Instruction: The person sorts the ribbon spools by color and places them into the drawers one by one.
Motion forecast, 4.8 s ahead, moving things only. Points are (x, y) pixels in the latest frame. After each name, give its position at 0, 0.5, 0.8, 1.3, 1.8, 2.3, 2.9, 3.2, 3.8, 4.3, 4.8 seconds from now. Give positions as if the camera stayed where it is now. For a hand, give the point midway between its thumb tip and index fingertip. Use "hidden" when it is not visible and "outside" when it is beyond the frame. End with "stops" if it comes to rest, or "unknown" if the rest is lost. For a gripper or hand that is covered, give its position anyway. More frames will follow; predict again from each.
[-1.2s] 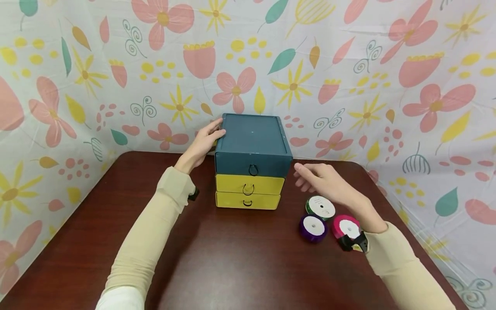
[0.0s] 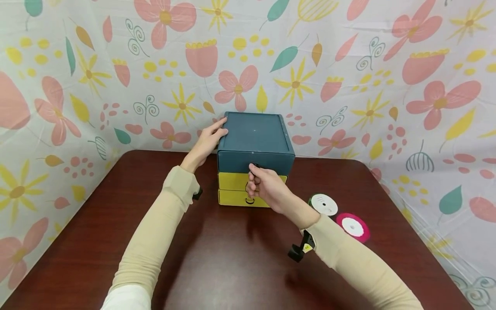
teal drawer with loop handle: (256, 164) (256, 167) (256, 171) (256, 176) (256, 185) (256, 193) stops
right hand: (258, 174) (258, 180) (257, 185) (257, 196) (257, 209) (258, 223) (279, 236) (315, 190) (324, 176) (319, 199) (318, 196)

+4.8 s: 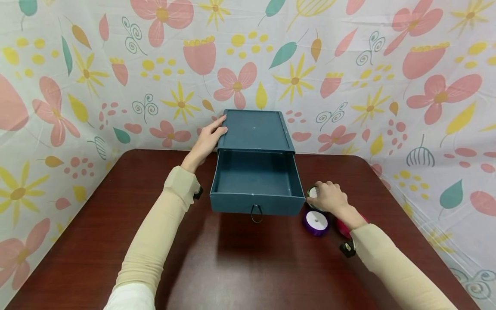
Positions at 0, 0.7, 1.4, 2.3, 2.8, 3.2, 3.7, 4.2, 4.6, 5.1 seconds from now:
green ribbon spool: (321, 198) (318, 177) (314, 157) (264, 165) (260, 171) (258, 173) (257, 180) (257, 180) (257, 180) (258, 176)
right hand: (319, 193) (318, 171) (310, 149) (260, 160) (255, 168) (253, 171) (263, 168) (261, 255) (251, 226) (259, 216)

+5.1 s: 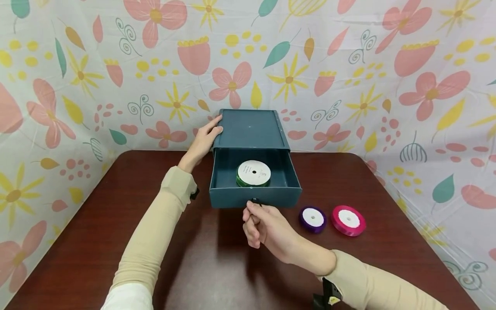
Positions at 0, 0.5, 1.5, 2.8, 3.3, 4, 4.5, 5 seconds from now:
teal drawer with loop handle: (255, 189) (255, 181) (252, 167) (251, 159) stops
yellow drawer with loop handle: hidden hidden (248, 180) (248, 180) (248, 179) (249, 180) (250, 186) (250, 191)
green ribbon spool: (253, 174) (252, 166) (251, 153) hidden hidden hidden hidden hidden
right hand: (254, 213) (254, 201) (251, 178) (255, 182) (247, 188) (246, 185) (247, 193) (246, 204)

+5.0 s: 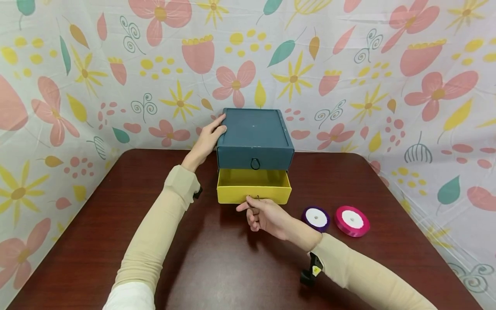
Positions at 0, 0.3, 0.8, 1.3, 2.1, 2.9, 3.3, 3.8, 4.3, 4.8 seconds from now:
yellow drawer with loop handle: (253, 191) (255, 194) (255, 200) (255, 206) stops
purple ribbon spool: (315, 219) (315, 219) (315, 219) (315, 219) (315, 219) (315, 219) (314, 217) (312, 205) (304, 188) (282, 186)
right hand: (250, 204) (251, 208) (255, 219) (254, 227) (266, 243) (310, 214) (314, 216) (312, 203) (305, 187) (281, 184)

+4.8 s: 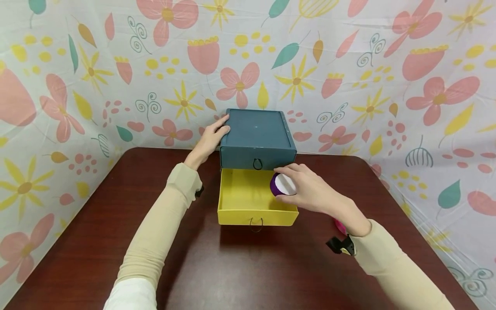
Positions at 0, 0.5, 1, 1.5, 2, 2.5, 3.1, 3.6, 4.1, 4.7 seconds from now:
yellow drawer with loop handle: (257, 209) (257, 209) (257, 209) (257, 209) (257, 209) (258, 209) (257, 208) (256, 202) (256, 195) (255, 190)
purple ribbon spool: (284, 186) (265, 189) (257, 194) (256, 194) (256, 194) (256, 194) (257, 194) (256, 189) (255, 183) (255, 176)
right hand: (284, 185) (264, 189) (257, 193) (261, 189) (263, 251) (251, 230) (254, 227) (254, 219) (253, 211) (254, 200)

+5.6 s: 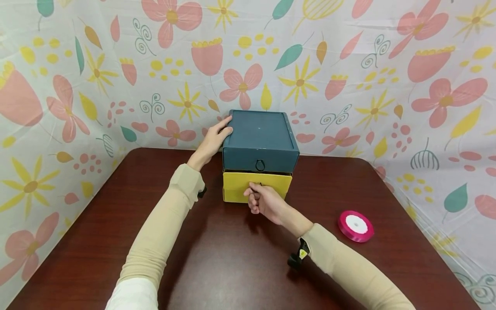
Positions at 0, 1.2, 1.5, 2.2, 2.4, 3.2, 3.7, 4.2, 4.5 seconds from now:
yellow drawer with loop handle: (254, 197) (254, 197) (254, 195) (255, 198) (254, 202) (254, 204) (254, 209) (256, 214) (255, 217)
right hand: (256, 190) (253, 200) (253, 198) (254, 206) (255, 211) (253, 214) (256, 223) (258, 230) (257, 234)

